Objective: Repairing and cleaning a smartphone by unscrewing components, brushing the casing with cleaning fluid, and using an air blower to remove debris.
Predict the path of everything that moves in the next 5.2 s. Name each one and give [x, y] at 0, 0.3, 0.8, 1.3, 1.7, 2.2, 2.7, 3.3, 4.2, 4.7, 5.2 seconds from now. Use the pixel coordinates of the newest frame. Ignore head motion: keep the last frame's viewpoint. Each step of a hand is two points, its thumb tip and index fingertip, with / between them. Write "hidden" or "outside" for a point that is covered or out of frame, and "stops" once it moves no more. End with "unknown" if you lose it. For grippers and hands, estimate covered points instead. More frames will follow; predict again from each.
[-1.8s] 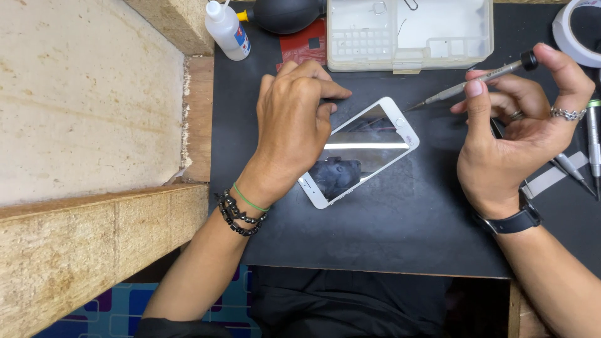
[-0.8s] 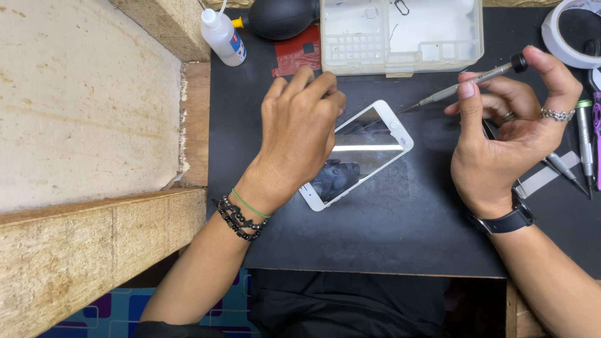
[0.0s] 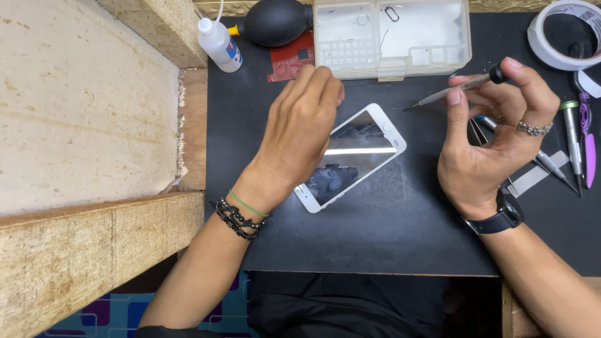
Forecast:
left hand: [304, 105]/[334, 103] [306, 103]/[325, 111] [322, 98]/[321, 109] [328, 101]/[329, 112] [299, 123]/[329, 131] [308, 98]/[323, 105] [328, 101]/[330, 110] [310, 98]/[325, 118] [339, 108]/[334, 110] [322, 113]/[325, 114] [341, 105]/[344, 81]
right hand: [459, 86]/[504, 69] [459, 85]/[511, 64] [462, 83]/[514, 63] [462, 83]/[513, 62] [464, 84]/[514, 63] [463, 84]/[514, 64] [461, 83]/[513, 64] [466, 86]/[517, 66] [464, 89]/[514, 68] [464, 85]/[514, 66] [450, 91]/[514, 62]

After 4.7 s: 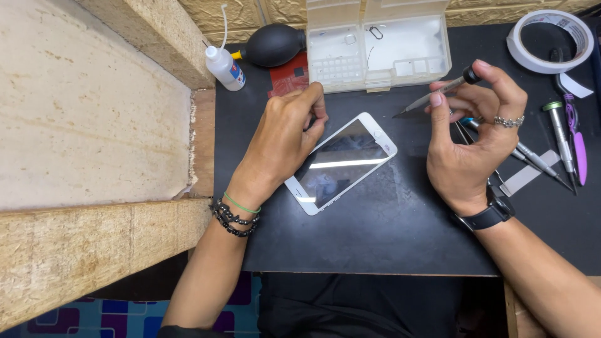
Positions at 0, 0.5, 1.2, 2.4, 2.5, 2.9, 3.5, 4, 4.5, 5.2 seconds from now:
silver precision screwdriver with black cap: [436, 94] [434, 94] [442, 43] [419, 76] [424, 79] [429, 75] [423, 77] stops
left hand: [315, 122]/[316, 121] [330, 113]/[330, 92] [334, 95]/[323, 67] [340, 100]/[330, 73] [344, 100]/[331, 76] [347, 105]/[336, 75] [349, 108]/[337, 78] [347, 109]/[337, 80] stops
right hand: [439, 90]/[477, 70] [427, 96]/[476, 67] [434, 40]/outside [410, 78]/[479, 40] [416, 79]/[498, 42] [418, 74]/[507, 39] [410, 77]/[492, 41] [408, 76]/[488, 42] stops

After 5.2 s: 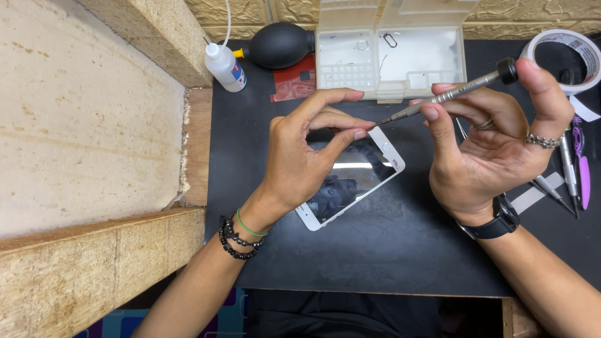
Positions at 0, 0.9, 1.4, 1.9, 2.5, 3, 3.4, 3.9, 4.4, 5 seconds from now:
white smartphone: [347, 177] [347, 177] [349, 176] [346, 178] [335, 152] [361, 162] [377, 172] [381, 177] [364, 184] [362, 185]
silver precision screwdriver with black cap: [446, 96] [452, 80] [452, 81] [452, 82] [456, 76] [547, 69] [535, 105] [531, 108] [523, 105] [519, 105]
left hand: [367, 126]/[361, 99] [386, 213]/[346, 133] [369, 202]/[347, 128] [357, 208]/[347, 142] [372, 149]/[353, 108] [388, 162]/[371, 133] [400, 178]/[387, 153] [401, 185]/[393, 157] [395, 187]/[385, 160] [396, 191]/[388, 167]
right hand: [429, 93]/[526, 67] [442, 78]/[524, 50] [444, 78]/[527, 51] [445, 77]/[526, 50] [450, 74]/[534, 46] [581, 62]/[570, 58] [563, 96]/[561, 95] [552, 103]/[554, 103] [532, 98]/[547, 97] [507, 99]/[530, 97]

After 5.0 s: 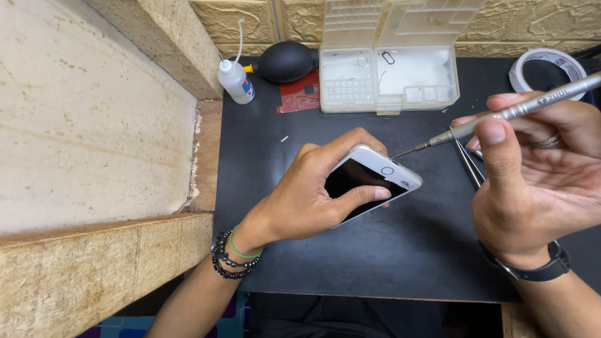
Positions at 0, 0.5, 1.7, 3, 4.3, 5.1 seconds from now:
white smartphone: [362, 188] [361, 188] [360, 187] [348, 191] [352, 178] [352, 173]
silver precision screwdriver with black cap: [502, 116] [503, 116] [498, 110] [424, 117] [444, 68] [438, 61]
left hand: [392, 193]/[386, 172] [391, 192]/[384, 171] [390, 189]/[381, 166] [374, 198]/[365, 149] [397, 187]/[363, 149] [381, 163]/[365, 137]
right hand: [491, 111]/[512, 109] [489, 109]/[509, 108] [480, 107]/[500, 116] [425, 117]/[471, 83] [430, 76]/[468, 40] [437, 64]/outside

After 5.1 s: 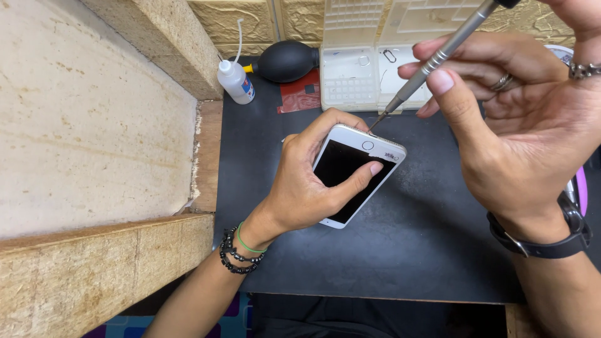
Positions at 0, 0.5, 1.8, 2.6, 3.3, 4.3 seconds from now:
right hand: [437, 63]/outside [436, 67]/outside [428, 67]/outside [434, 68]/outside [423, 72]/outside [426, 71]/outside

